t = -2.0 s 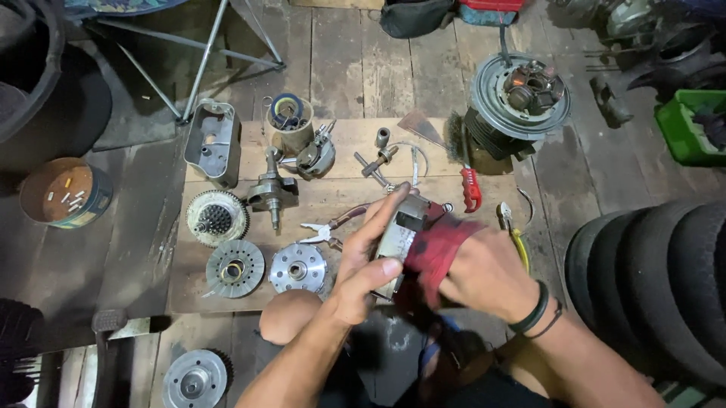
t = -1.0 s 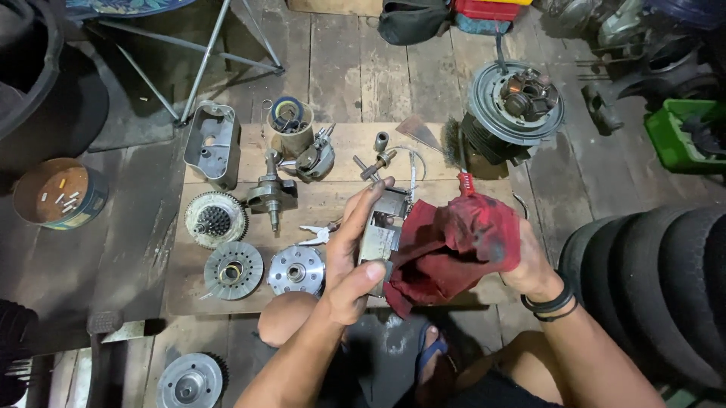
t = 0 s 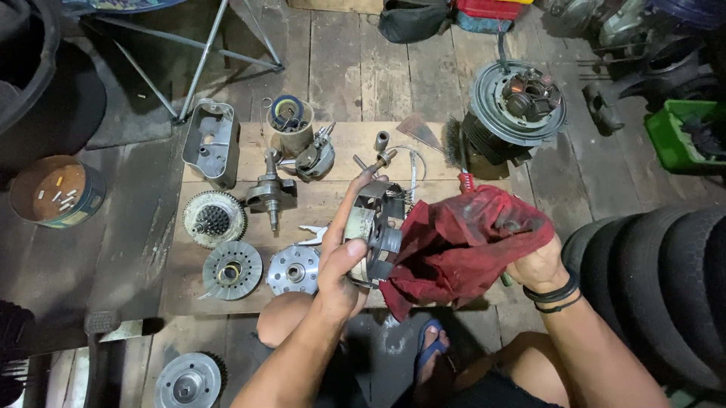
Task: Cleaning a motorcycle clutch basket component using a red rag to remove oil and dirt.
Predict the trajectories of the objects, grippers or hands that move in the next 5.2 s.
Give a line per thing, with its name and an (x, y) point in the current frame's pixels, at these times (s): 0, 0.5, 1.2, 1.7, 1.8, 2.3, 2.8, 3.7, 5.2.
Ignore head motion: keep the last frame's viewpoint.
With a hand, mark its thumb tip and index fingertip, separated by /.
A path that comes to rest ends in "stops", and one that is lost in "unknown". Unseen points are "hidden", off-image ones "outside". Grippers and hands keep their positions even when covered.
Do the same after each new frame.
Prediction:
metal clutch basket: (377, 232) (377, 233) (368, 230) (372, 231) (372, 232) (378, 232) (396, 241) (405, 247) (392, 243)
red rag: (465, 245) (457, 241) (442, 243) (451, 230) (438, 233) (421, 227) (422, 234) (430, 236) (428, 244)
left hand: (361, 246)/(366, 173) (363, 241)/(366, 172) (344, 230)/(355, 168) (355, 235)/(365, 173) (354, 228)/(359, 168) (376, 227)/(373, 173) (396, 238)/(401, 184) (402, 255)/(411, 196) (375, 225)/(381, 183)
right hand: (478, 230)/(472, 219) (486, 218)/(475, 212) (463, 207)/(452, 209) (473, 240)/(464, 230) (454, 265)/(443, 233) (401, 262)/(412, 250) (410, 264)/(419, 269) (422, 266)/(429, 265) (410, 268)/(419, 264)

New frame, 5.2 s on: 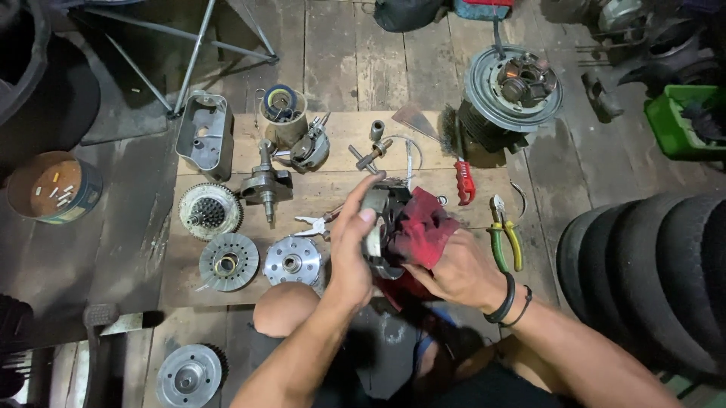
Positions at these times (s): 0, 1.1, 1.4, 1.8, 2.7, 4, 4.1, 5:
metal clutch basket: (385, 231) (266, 206) (276, 209) (292, 208) (241, 214) (212, 230) (219, 238) (262, 244)
red rag: (422, 232) (413, 242) (421, 237) (513, 198) (487, 168) (315, 183) (315, 185) (311, 208)
left hand: (367, 213)/(374, 171) (204, 180)/(241, 188) (213, 183)/(250, 186) (240, 195)/(282, 171) (180, 212)/(224, 179) (136, 250)/(159, 176) (173, 265)/(176, 183) (270, 303)/(237, 212)
right hand: (405, 256)/(414, 253) (419, 238)/(440, 204) (437, 242)/(426, 230) (576, 200)/(581, 207) (534, 152)/(542, 155) (337, 196)/(334, 179) (335, 187)/(328, 176) (300, 228)/(294, 216)

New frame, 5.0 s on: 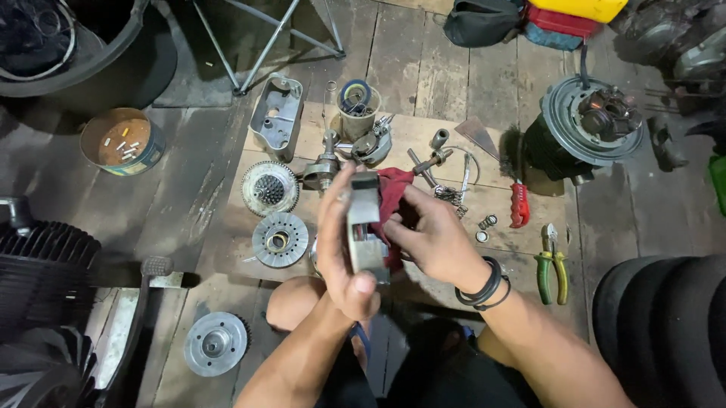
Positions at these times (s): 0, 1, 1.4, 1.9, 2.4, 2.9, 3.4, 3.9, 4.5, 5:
metal clutch basket: (366, 227) (388, 232) (394, 236) (402, 238) (362, 222) (390, 246) (408, 244) (374, 232) (393, 234) (399, 232)
red rag: (391, 202) (408, 201) (411, 207) (411, 201) (413, 211) (404, 210) (421, 206) (435, 210) (433, 211) (421, 211)
left hand: (366, 283)/(346, 192) (380, 266)/(376, 188) (381, 271)/(379, 194) (392, 276)/(388, 199) (327, 245)/(315, 171) (397, 316)/(370, 239) (374, 290)/(376, 175) (393, 264)/(360, 207) (417, 283)/(359, 175) (431, 281)/(373, 172)
right hand: (377, 219)/(374, 206) (397, 224)/(404, 223) (399, 227)/(406, 217) (411, 212)/(424, 224) (426, 184)/(411, 193) (406, 241)/(392, 226) (431, 224)/(430, 218) (456, 186)/(432, 208) (449, 184)/(432, 199) (411, 228)/(402, 210)

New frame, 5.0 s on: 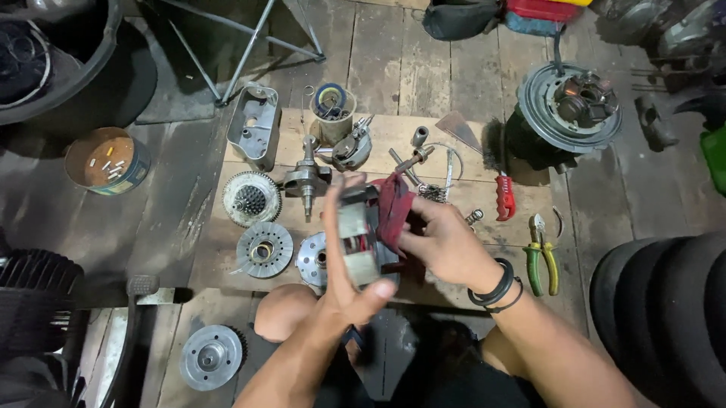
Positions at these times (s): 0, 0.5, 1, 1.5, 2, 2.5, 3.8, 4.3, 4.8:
metal clutch basket: (363, 238) (387, 249) (394, 246) (395, 245) (392, 240) (394, 238) (426, 229) (447, 229) (453, 219)
red rag: (394, 213) (402, 213) (408, 211) (410, 210) (412, 209) (417, 213) (445, 200) (484, 203) (451, 176)
left hand: (397, 286)/(334, 179) (417, 299)/(374, 190) (428, 300)/(381, 196) (424, 296)/(379, 191) (417, 283)/(378, 182) (425, 288)/(384, 184) (446, 273)/(404, 174) (441, 249)/(406, 159) (485, 276)/(439, 171)
right hand: (384, 231)/(374, 213) (406, 224)/(410, 229) (411, 224)/(412, 224) (409, 224)/(421, 230) (414, 221)/(426, 229) (408, 229)/(417, 231) (448, 193)/(458, 216) (497, 186)/(475, 191) (439, 197)/(447, 206)

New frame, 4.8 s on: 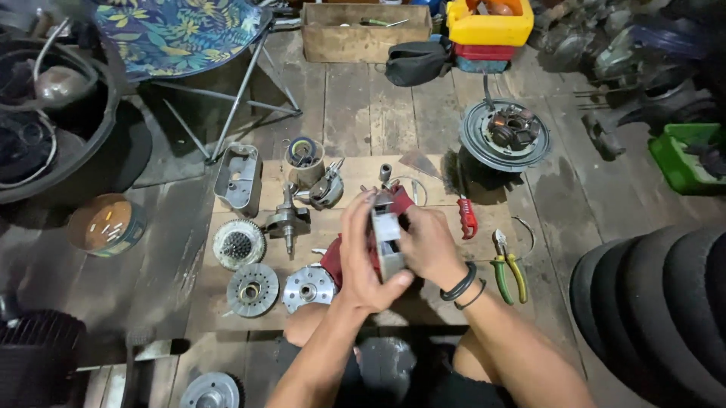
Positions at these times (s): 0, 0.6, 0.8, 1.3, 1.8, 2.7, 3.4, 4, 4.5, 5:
metal clutch basket: (387, 238) (370, 233) (377, 224) (375, 228) (381, 234) (371, 225) (368, 236) stops
left hand: (414, 282)/(375, 202) (382, 259)/(359, 192) (378, 237)/(365, 181) (385, 256)/(368, 189) (388, 264)/(372, 196) (378, 250)/(348, 181) (391, 256)/(363, 199) (394, 261)/(367, 203) (387, 253)/(361, 199) (394, 254)/(364, 201)
right hand: (390, 224)/(397, 231) (390, 220)/(395, 237) (400, 213)/(410, 231) (390, 215)/(390, 226) (398, 222)/(407, 236) (397, 220)/(392, 221) (391, 220)/(396, 220) (388, 233)/(382, 222) (389, 221)/(381, 216) (379, 225)/(385, 223)

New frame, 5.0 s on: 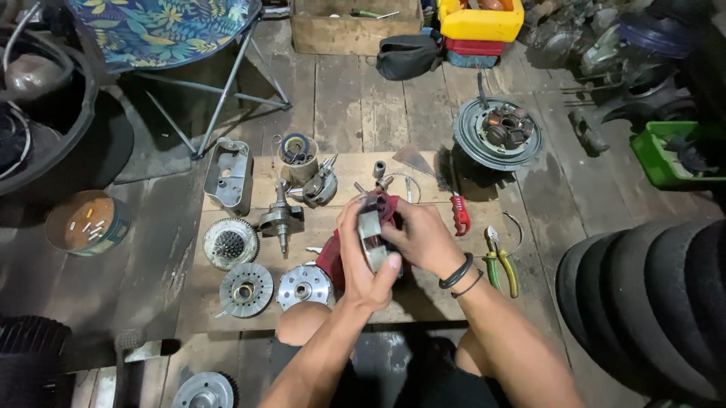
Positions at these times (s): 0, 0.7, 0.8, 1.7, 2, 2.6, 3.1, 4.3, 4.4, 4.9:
metal clutch basket: (373, 238) (370, 239) (367, 238) (364, 232) (366, 234) (357, 230) (374, 238) (357, 243) (369, 244) (367, 247)
left hand: (398, 256)/(364, 203) (396, 267)/(359, 204) (385, 268)/(346, 206) (375, 251)/(349, 200) (375, 248)/(353, 198) (354, 234)/(334, 192) (392, 255)/(363, 203) (385, 294)/(344, 226) (396, 293)/(361, 229) (391, 297)/(356, 230)
right hand: (379, 225)/(384, 222) (387, 221)/(388, 225) (396, 213)/(388, 222) (382, 224)/(380, 225) (386, 217)/(393, 230) (394, 216)/(389, 194) (376, 226)/(380, 229) (360, 234)/(355, 223) (365, 232)/(365, 229) (381, 224)/(393, 246)

